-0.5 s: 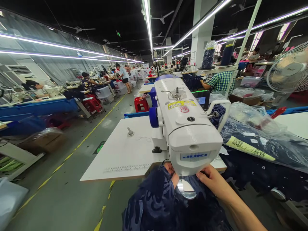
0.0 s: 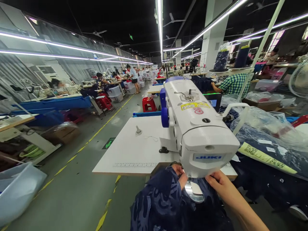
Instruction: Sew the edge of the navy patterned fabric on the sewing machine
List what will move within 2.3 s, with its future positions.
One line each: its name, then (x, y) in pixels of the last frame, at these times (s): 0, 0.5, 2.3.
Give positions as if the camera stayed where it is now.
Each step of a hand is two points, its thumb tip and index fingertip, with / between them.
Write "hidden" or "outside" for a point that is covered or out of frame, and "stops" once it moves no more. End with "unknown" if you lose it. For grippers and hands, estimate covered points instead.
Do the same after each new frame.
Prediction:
navy patterned fabric: (176, 203) (171, 205) (173, 230)
right hand: (204, 173)/(201, 172) (202, 177)/(198, 174) (209, 206)/(203, 197)

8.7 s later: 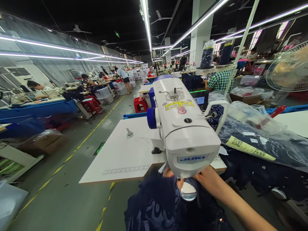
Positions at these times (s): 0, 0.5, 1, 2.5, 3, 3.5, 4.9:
navy patterned fabric: (172, 205) (171, 216) (168, 224) (171, 228) (171, 230) stops
right hand: (187, 170)/(184, 163) (195, 186)/(200, 191) (208, 207)/(203, 215) (184, 215)/(182, 218) (185, 217)/(183, 217) (187, 214)/(187, 224) (194, 211)/(194, 220)

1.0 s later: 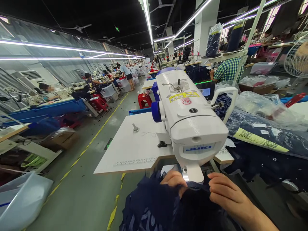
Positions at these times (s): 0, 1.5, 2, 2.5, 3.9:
navy patterned fabric: (176, 209) (178, 212) (178, 214) stops
right hand: (214, 195)/(209, 202) (190, 201)/(188, 204) (191, 203)/(189, 203) (193, 201)/(193, 209) (200, 198)/(200, 206)

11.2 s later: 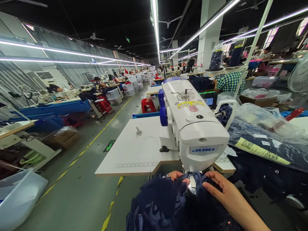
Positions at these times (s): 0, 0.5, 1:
navy patterned fabric: (179, 205) (176, 220) (178, 221)
right hand: (204, 183)/(203, 180) (204, 205)/(199, 201) (210, 201)/(204, 200)

